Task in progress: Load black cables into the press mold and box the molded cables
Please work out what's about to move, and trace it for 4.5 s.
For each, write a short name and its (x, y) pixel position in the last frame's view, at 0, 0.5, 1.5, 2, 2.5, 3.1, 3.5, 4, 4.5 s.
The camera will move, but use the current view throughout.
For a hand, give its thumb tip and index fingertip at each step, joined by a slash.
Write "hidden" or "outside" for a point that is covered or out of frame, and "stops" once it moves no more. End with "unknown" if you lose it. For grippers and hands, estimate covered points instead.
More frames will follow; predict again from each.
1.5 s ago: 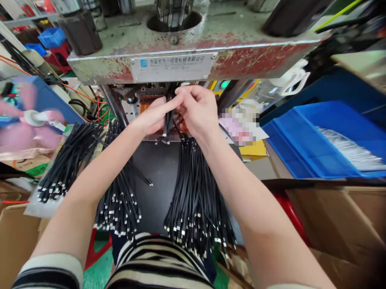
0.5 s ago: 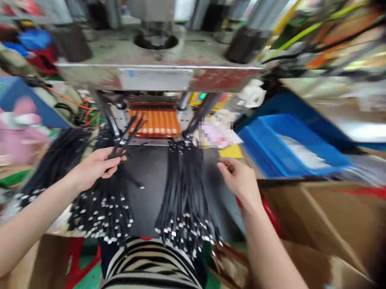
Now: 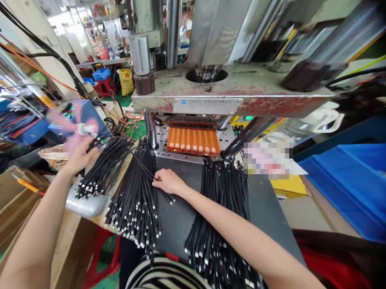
bunch of black cables: (92, 148) (100, 163) hidden hidden hidden hidden hidden hidden hidden
flat black cable: (150, 175) (142, 121) hidden hidden hidden (171, 133) stops
flat black cable: hidden hidden hidden hidden hidden hidden (179, 160) (189, 160) (170, 118)
flat black cable: hidden hidden hidden hidden hidden hidden (197, 164) (193, 159) (185, 124)
left hand: (101, 150)/(102, 142) (131, 147)/(126, 144) (181, 131)/(182, 126) (191, 108)/(189, 104) unknown
right hand: (154, 183)/(156, 186) (161, 145)/(163, 149) (184, 125)/(179, 128) (174, 150)/(171, 144) (191, 154)/(190, 145) (223, 172)/(225, 177) (198, 163)/(190, 165) (186, 165)/(181, 167) (186, 127)/(185, 133)

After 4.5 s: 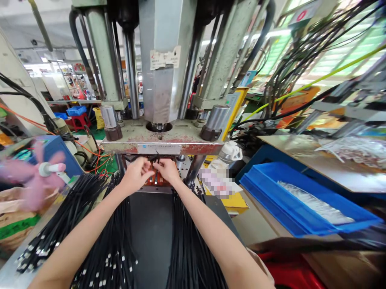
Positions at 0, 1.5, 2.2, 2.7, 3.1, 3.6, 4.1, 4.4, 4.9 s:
flat black cable: (140, 157) (152, 169) stops
flat black cable: (153, 162) (156, 169) stops
flat black cable: hidden hidden (129, 214) (170, 195) (149, 180) (154, 176) (159, 172) (161, 169) (161, 169)
flat black cable: hidden hidden (179, 206) (178, 192) (170, 185) (165, 180) (165, 171) stops
left hand: (153, 172)/(154, 166) (128, 180)/(124, 180) (138, 178)/(135, 179) (183, 167)/(182, 165) (177, 156)/(175, 148) (165, 187)/(169, 175) (168, 159)/(165, 155) (140, 178)/(140, 178) (157, 189)/(156, 194)
right hand: (154, 164)/(155, 169) (187, 194)/(194, 199) (180, 198)/(178, 198) (169, 192)/(168, 198) (164, 171)/(166, 175) (167, 167)/(164, 166) (166, 167)/(165, 167) (184, 191)/(186, 196) (180, 195)/(182, 201)

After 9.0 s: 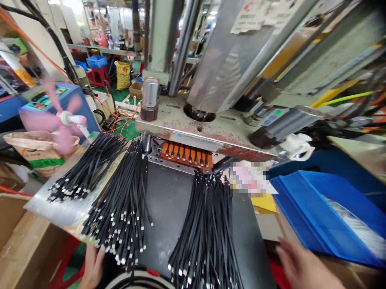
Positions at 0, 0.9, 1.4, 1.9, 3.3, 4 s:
left hand: (101, 244)/(101, 230) (149, 184)/(145, 182) (142, 176)/(140, 174) (154, 161)/(152, 165) (127, 148)/(123, 151) (124, 149)/(120, 143)
right hand: (264, 228)/(262, 224) (201, 189)/(210, 194) (207, 195)/(208, 201) (198, 204)/(193, 204) (159, 161)/(155, 152) (241, 186)/(238, 184)

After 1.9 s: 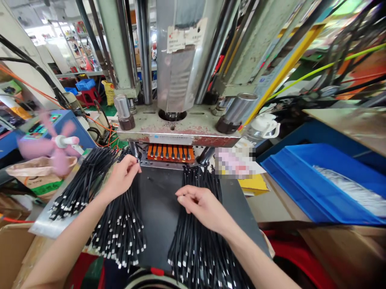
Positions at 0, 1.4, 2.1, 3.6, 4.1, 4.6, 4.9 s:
bunch of black cables: hidden hidden hidden hidden hidden (172, 155) (176, 162)
flat black cable: hidden (137, 182) (142, 186) (153, 197) stops
left hand: (138, 165)/(137, 168) (118, 158)/(116, 161) (116, 159)/(112, 155) unknown
right hand: (179, 195)/(177, 197) (147, 164)/(143, 157) (226, 174)/(225, 173) unknown

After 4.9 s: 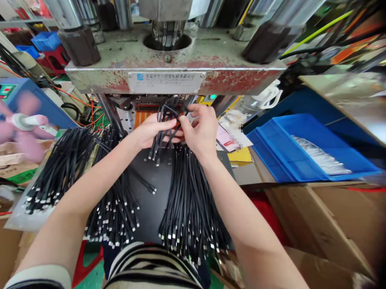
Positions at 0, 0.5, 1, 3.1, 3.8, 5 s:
bunch of black cables: (164, 128) (153, 156) (33, 140) hidden hidden hidden
flat black cable: (139, 177) (139, 177) (139, 177) (137, 131) (138, 123) (138, 123)
left hand: (183, 122)/(179, 121) (165, 163)/(166, 162) (48, 140)/(50, 135) unknown
right hand: (182, 115)/(180, 113) (265, 174)/(257, 179) (146, 174)/(144, 172) (145, 121)/(145, 123) (185, 157)/(190, 162) (153, 120)/(153, 125)

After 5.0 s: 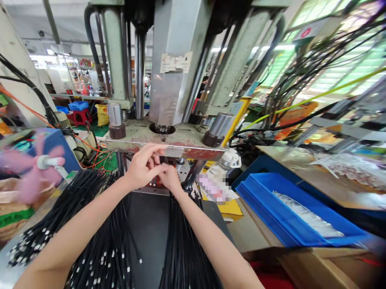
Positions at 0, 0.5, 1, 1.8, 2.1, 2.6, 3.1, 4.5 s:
flat black cable: hidden hidden hidden hidden (126, 214) (138, 202) (161, 183) (161, 177)
flat black cable: hidden hidden hidden hidden hidden (157, 206) (162, 183) (165, 176)
left hand: (166, 166)/(168, 157) (152, 189)/(157, 178) unknown
right hand: (155, 170)/(155, 173) (158, 169)/(155, 169) (158, 170)/(156, 170) (178, 203)/(177, 204) (164, 206)/(160, 208) (156, 191)/(153, 196) (153, 203)/(156, 209) (166, 169)/(168, 169)

